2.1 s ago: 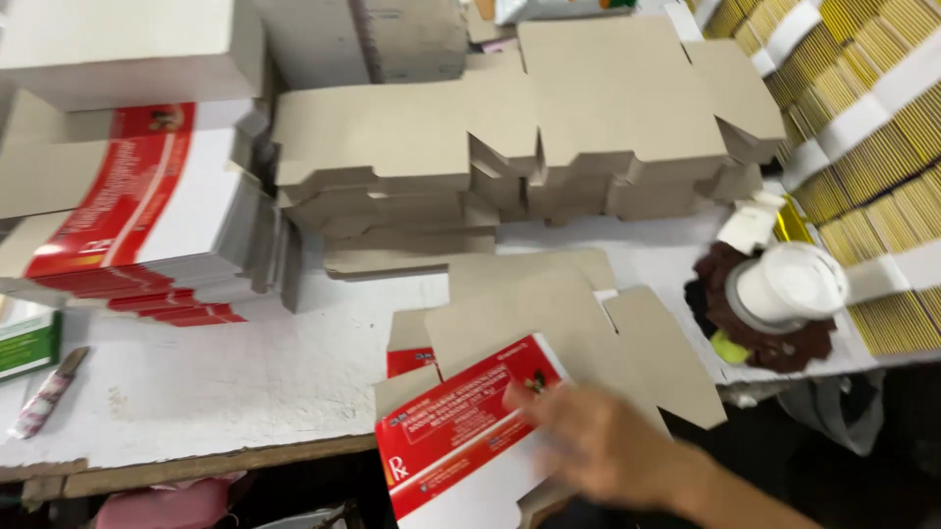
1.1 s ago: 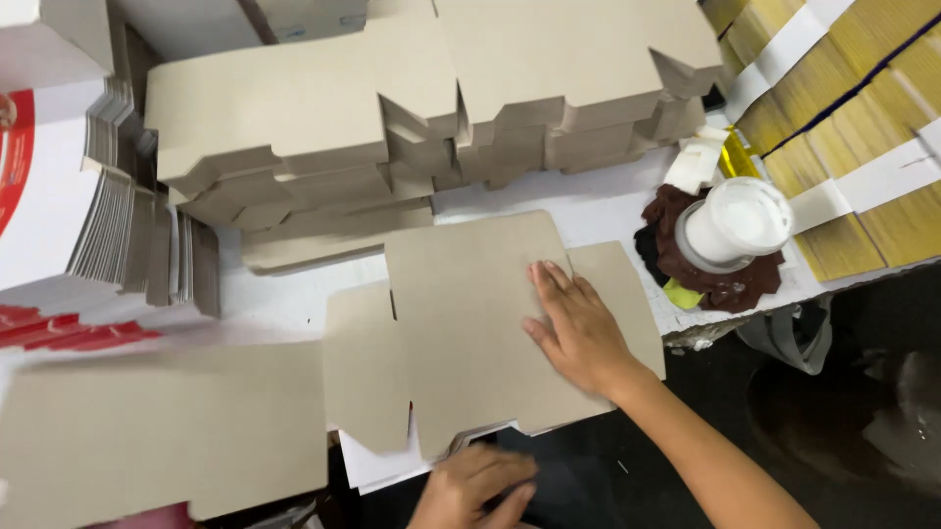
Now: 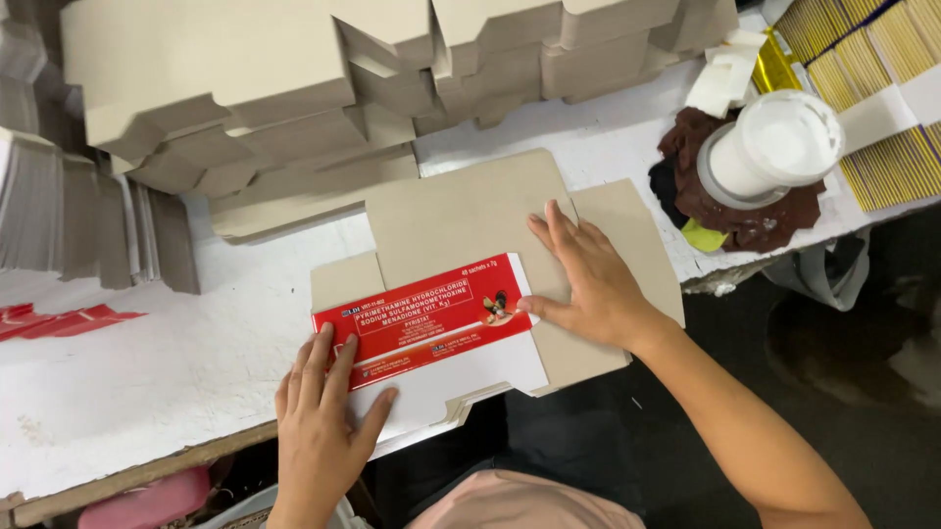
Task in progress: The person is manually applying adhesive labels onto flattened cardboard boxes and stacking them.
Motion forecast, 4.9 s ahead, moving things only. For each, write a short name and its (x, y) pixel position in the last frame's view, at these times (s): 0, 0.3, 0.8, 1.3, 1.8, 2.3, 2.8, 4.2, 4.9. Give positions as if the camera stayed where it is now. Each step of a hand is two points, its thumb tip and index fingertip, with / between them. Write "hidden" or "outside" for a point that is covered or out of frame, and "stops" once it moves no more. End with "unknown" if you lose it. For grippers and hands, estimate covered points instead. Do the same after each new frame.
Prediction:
red and white printed carton blank: (470, 294) (475, 294) (473, 297) (479, 294) (477, 291) (477, 293) (468, 288) (449, 284) (450, 288)
left hand: (391, 393)/(348, 339) (392, 395)/(352, 344) (398, 385)/(353, 325) (478, 402)/(442, 294) (478, 399)/(438, 293) (476, 404)/(440, 294) (480, 405)/(445, 308) (480, 406)/(446, 307) (387, 380)/(341, 330)
right hand: (523, 308)/(556, 199) (522, 314)/(554, 198) (520, 312)/(550, 198) (580, 271)/(624, 179) (722, 197)/(771, 154) (765, 201)/(781, 167) (546, 288)/(530, 264) (575, 296)/(575, 228) (545, 298)/(554, 230)

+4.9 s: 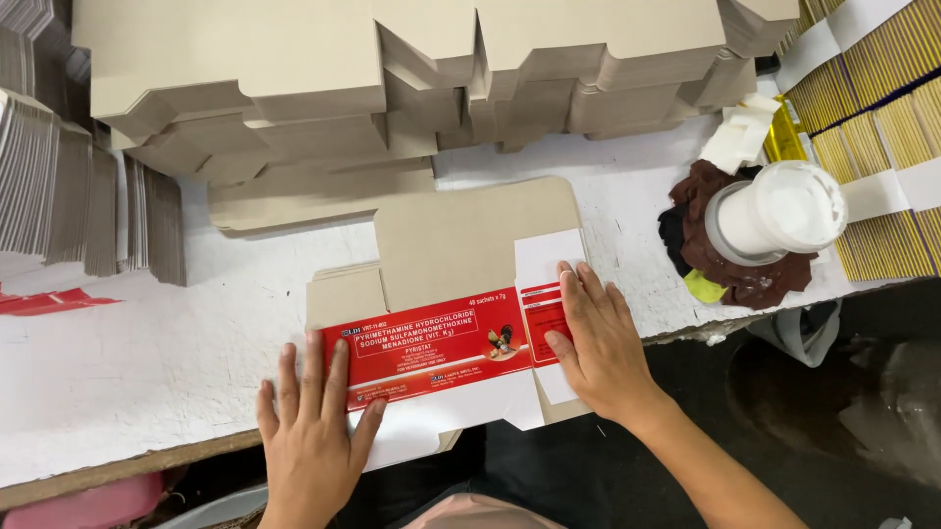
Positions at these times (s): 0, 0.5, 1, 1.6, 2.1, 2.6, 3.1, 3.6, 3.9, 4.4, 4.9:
red and white printed carton blank: (459, 316) (460, 322) (458, 331) (455, 328) (429, 290) (426, 289) (451, 314) (451, 314) (451, 314) (445, 325) (458, 303)
left hand: (381, 404)/(339, 348) (379, 405)/(339, 347) (372, 395)/(327, 331) (541, 381)/(529, 318) (517, 315)/(520, 300) (471, 310)/(473, 276) outside outside outside (531, 351)/(530, 335) (546, 327)/(538, 313)
right hand: (550, 334)/(568, 269) (550, 332)/(567, 269) (545, 336)/(561, 273) (547, 343)/(566, 282) (462, 220)/(467, 155) (469, 198)/(459, 158) (470, 187)/(470, 148) (472, 192)/(474, 150) (476, 201)/(460, 179) (477, 197)/(452, 198) (514, 146)/(512, 124)

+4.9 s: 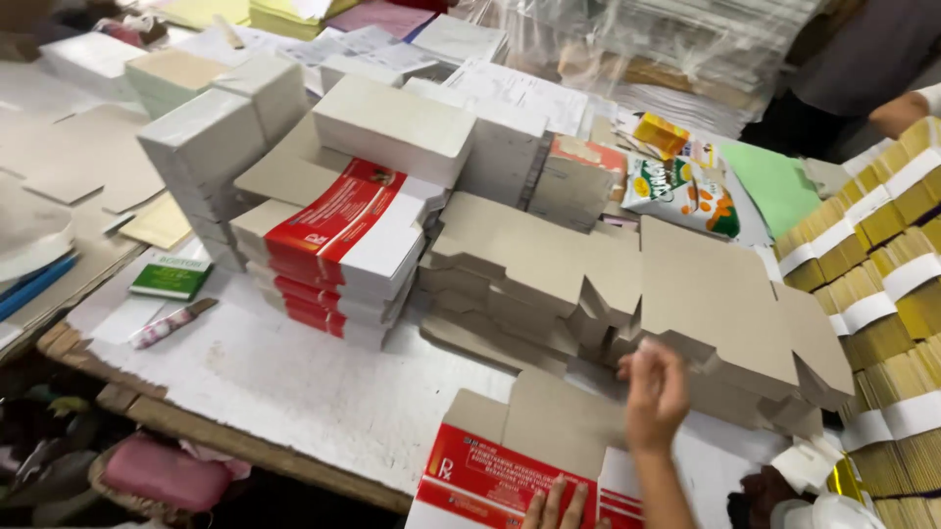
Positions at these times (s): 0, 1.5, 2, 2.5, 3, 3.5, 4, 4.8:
red and white printed carton blank: (537, 463) (477, 425) stops
red and white printed carton blank: (632, 279) (541, 508) (526, 493) (520, 475) (551, 485) (567, 465) (568, 467) (582, 467)
right hand: (639, 355)/(640, 344) outside/(568, 521) (601, 515)/(635, 467) (601, 510)/(640, 464) (617, 505)/(649, 459) (592, 509)/(635, 449) (591, 510)/(628, 450) (786, 522)/(847, 498)

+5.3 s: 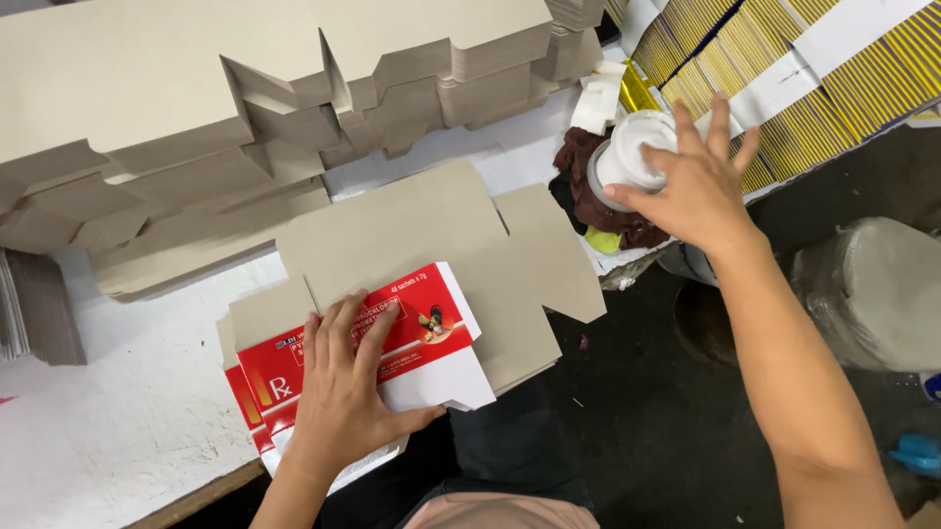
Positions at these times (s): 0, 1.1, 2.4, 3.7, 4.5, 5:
red and white printed carton blank: (409, 294) (399, 309) (389, 317) (387, 325) (393, 328) (261, 300)
red and white printed carton blank: (301, 37) (301, 37) (301, 37) (301, 37) (160, 62) (350, 368)
left hand: (443, 415)/(389, 307) (432, 410)/(394, 316) (376, 381)/(357, 319) (491, 361)/(459, 300) (488, 363)/(455, 303) (485, 371)/(470, 331)
right hand: (611, 196)/(643, 160) (469, 287)/(455, 277) (486, 304)/(481, 244) (427, 209)/(402, 104) (415, 37)/outside (454, 333)/(454, 263)

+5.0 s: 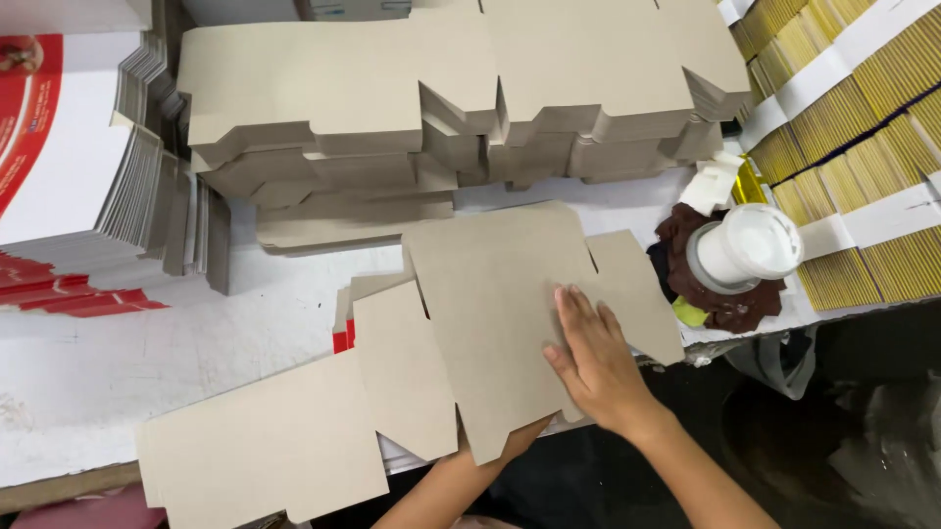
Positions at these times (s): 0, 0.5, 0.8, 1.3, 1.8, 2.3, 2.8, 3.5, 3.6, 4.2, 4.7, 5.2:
red and white printed carton blank: (375, 284) (357, 329) (343, 362) stops
red and white printed carton blank: (441, 360) (462, 328) (501, 317) (514, 310) (511, 311) (494, 312) (469, 319) (451, 322) (451, 324) (458, 316) (461, 310) (461, 308)
left hand: (556, 395)/(551, 355) (394, 423)/(384, 403) (427, 407)/(395, 348) (442, 407)/(407, 355) (441, 407)/(408, 353) (507, 416)/(479, 321) stops
right hand: (545, 350)/(560, 290) (536, 347)/(564, 288) (559, 333)/(585, 273) (545, 344)/(588, 272) (542, 346)/(581, 273) (541, 345)/(580, 272) (563, 336)/(591, 261) (596, 323)/(617, 254) (594, 310)/(602, 252) (565, 301)/(542, 289) (610, 362)/(582, 343) (608, 320)/(630, 252)

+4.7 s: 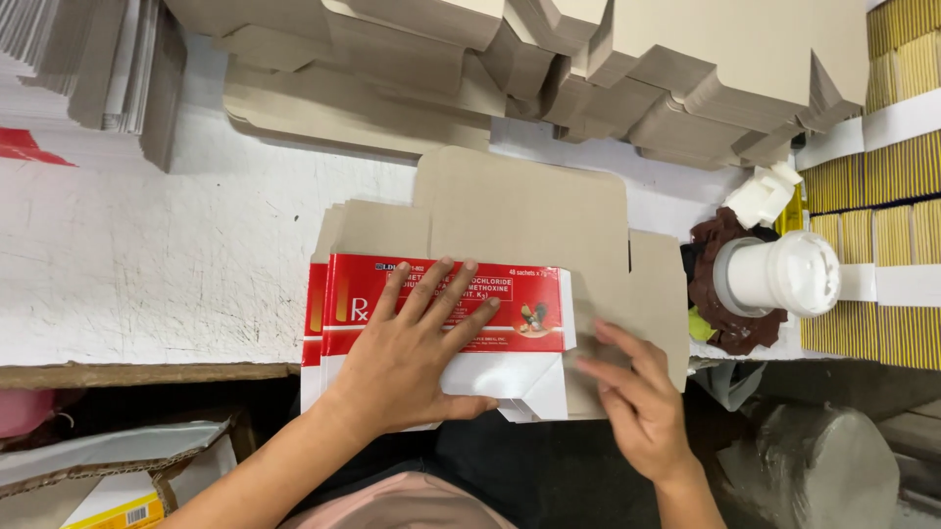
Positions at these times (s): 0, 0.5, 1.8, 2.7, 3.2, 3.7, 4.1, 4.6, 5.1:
red and white printed carton blank: (488, 291) (483, 288) (476, 300) (480, 316) (364, 422) (336, 411) (342, 414) (368, 429) (368, 429)
red and white printed carton blank: (566, 18) (566, 18) (566, 18) outside (438, 321) (458, 327) (454, 321) (447, 305) (499, 301)
left hand: (500, 409)/(488, 301) (491, 413)/(491, 299) (555, 381)/(557, 320) (565, 391)/(565, 327) (552, 395)/(556, 349) (501, 379)/(509, 347) (499, 386)/(505, 355) (358, 436)/(340, 386) (406, 379)/(384, 309)
right hand: (609, 379)/(590, 353) (634, 341)/(683, 274) (578, 331)/(623, 271) outside (543, 431)/(565, 355) (538, 326)/(572, 257) (532, 320)/(567, 255) (547, 311)/(585, 249) (543, 324)/(599, 252)

